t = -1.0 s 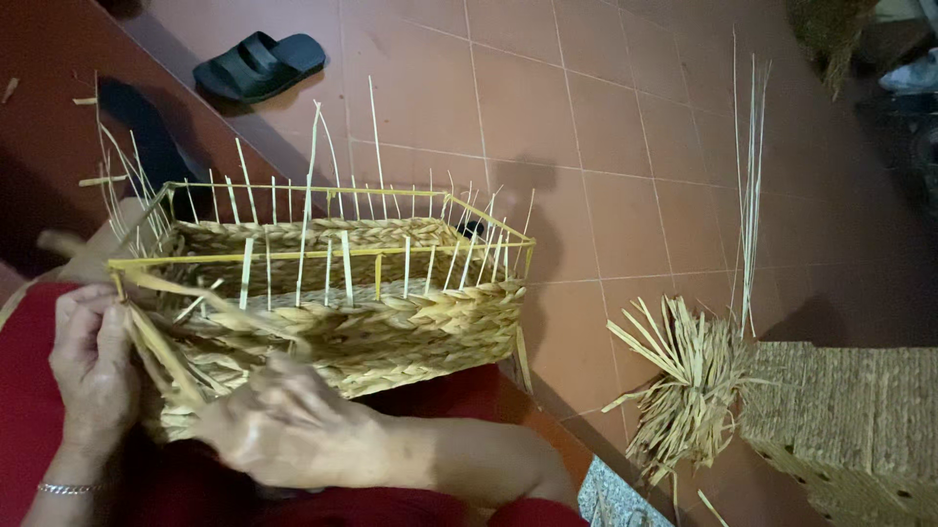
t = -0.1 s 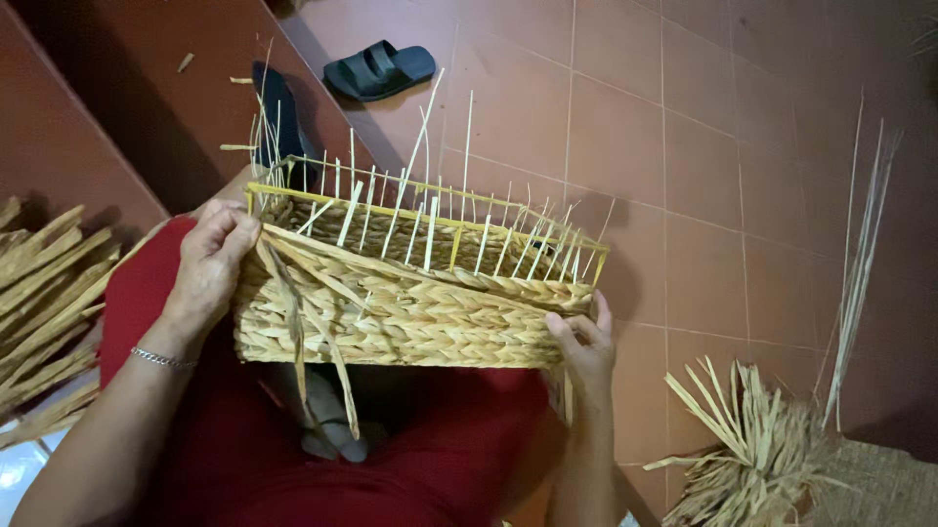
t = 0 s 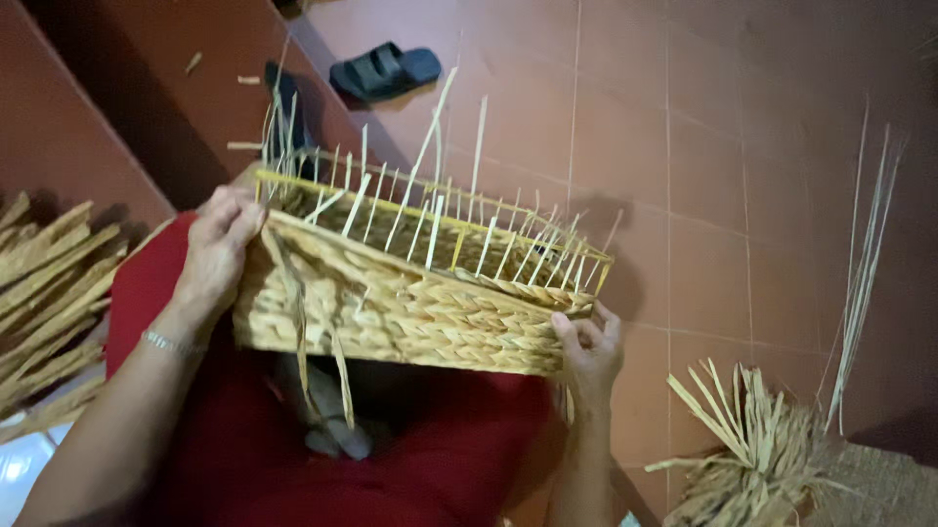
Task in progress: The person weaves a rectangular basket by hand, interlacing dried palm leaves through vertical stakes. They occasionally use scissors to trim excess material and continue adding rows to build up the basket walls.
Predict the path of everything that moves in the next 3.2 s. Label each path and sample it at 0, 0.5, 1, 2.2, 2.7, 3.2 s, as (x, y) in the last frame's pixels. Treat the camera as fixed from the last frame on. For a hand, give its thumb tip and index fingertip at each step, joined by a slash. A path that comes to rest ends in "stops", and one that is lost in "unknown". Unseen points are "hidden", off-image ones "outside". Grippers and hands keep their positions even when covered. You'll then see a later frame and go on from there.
dried palm leaf weaving strands: (298, 281) (311, 264) (296, 241) (318, 213) (342, 228) (332, 225)
left hand: (262, 209)/(264, 217) (290, 190)/(286, 196) (303, 182)/(304, 200) (324, 238)/(318, 224) (308, 223)/(311, 213) (301, 230)/(305, 213)
right hand: (560, 318)/(561, 330) (552, 326)/(581, 316) (308, 272)/(307, 241) (318, 185)/(311, 183) (372, 222)/(370, 216) (349, 218)/(369, 213)

